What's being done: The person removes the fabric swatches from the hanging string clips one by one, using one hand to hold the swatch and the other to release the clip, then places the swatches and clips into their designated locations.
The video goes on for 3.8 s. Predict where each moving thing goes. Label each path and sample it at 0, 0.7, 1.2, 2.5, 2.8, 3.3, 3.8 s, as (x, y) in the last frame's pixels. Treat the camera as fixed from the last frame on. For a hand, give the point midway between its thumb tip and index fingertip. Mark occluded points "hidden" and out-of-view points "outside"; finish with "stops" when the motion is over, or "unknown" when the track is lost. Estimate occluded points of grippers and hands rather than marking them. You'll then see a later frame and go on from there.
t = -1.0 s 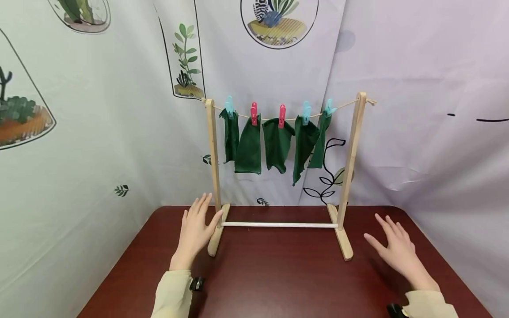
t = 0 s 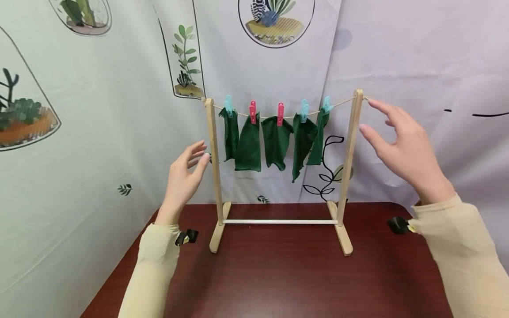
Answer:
left hand: (201, 149) (210, 131) (217, 129) (224, 128) stops
right hand: (365, 113) (276, 70) (236, 81) (220, 99) stops

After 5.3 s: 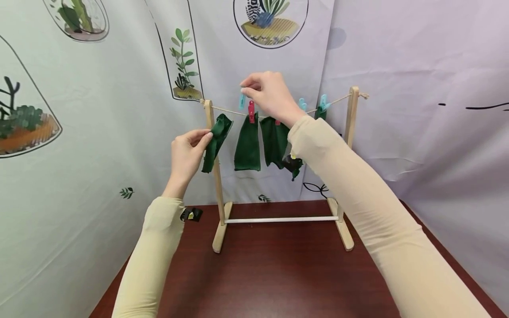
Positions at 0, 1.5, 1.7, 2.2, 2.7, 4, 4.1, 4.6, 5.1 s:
narrow green fabric swatch: (216, 142) (193, 165) (191, 169) (183, 179) (179, 189) (177, 214) (177, 216) (181, 222) (188, 228)
light blue clothespin: (243, 99) (312, 111) (326, 117) (353, 131) (377, 153) (389, 203) (388, 205) (384, 215) (374, 223)
left hand: (206, 132) (182, 155) (180, 158) (173, 168) (169, 178) (168, 203) (169, 204) (174, 211) (181, 218)
right hand: (237, 86) (313, 103) (326, 107) (356, 123) (381, 146) (390, 197) (389, 199) (383, 209) (372, 217)

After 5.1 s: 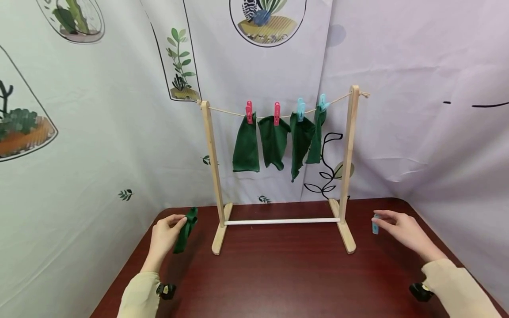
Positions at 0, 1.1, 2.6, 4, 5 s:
narrow green fabric swatch: (186, 230) (200, 235) (205, 239) stops
light blue clothespin: (375, 224) (366, 238) (363, 241) stops
left hand: (179, 219) (193, 226) (201, 233) (197, 228) (200, 210)
right hand: (373, 219) (362, 230) (359, 237) (368, 231) (364, 211)

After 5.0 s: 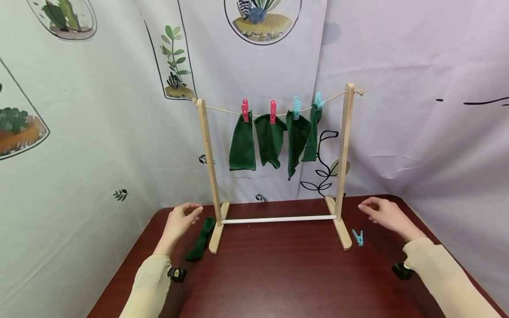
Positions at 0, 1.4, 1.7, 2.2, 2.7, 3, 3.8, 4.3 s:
left hand: (197, 209) (206, 182) (206, 173) (211, 161) (217, 149) (222, 142) (232, 135) (232, 137)
right hand: (359, 208) (328, 165) (313, 151) (290, 124) (269, 103) (256, 99) (243, 102) (238, 102)

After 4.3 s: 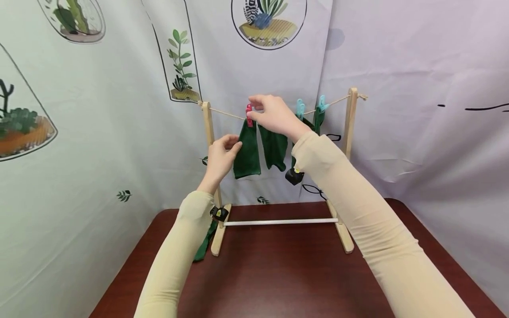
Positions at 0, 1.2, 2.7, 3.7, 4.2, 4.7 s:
wide tapered green fabric swatch: (247, 150) (246, 154) (242, 155) (235, 161) (218, 162) (190, 161)
red clothespin: (250, 116) (249, 120) (254, 107) (262, 108) (282, 103) (308, 96)
left hand: (237, 140) (236, 142) (233, 142) (228, 145) (209, 146) (178, 145)
right hand: (243, 104) (241, 112) (248, 98) (256, 99) (276, 95) (306, 86)

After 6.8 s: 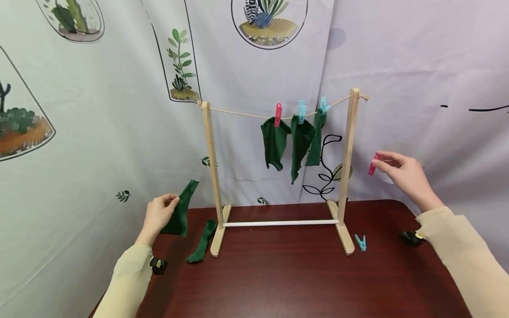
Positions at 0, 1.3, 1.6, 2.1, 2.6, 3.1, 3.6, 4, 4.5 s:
wide tapered green fabric swatch: (180, 211) (184, 226) (185, 228) (189, 231) (190, 233) (191, 235) stops
red clothespin: (374, 164) (370, 204) (368, 211) (366, 221) (367, 229) (368, 236) stops
left hand: (171, 198) (178, 215) (180, 218) (182, 221) (185, 223) (185, 225) (184, 229) stops
right hand: (375, 158) (369, 197) (367, 204) (365, 215) (365, 223) (366, 228) (364, 230) stops

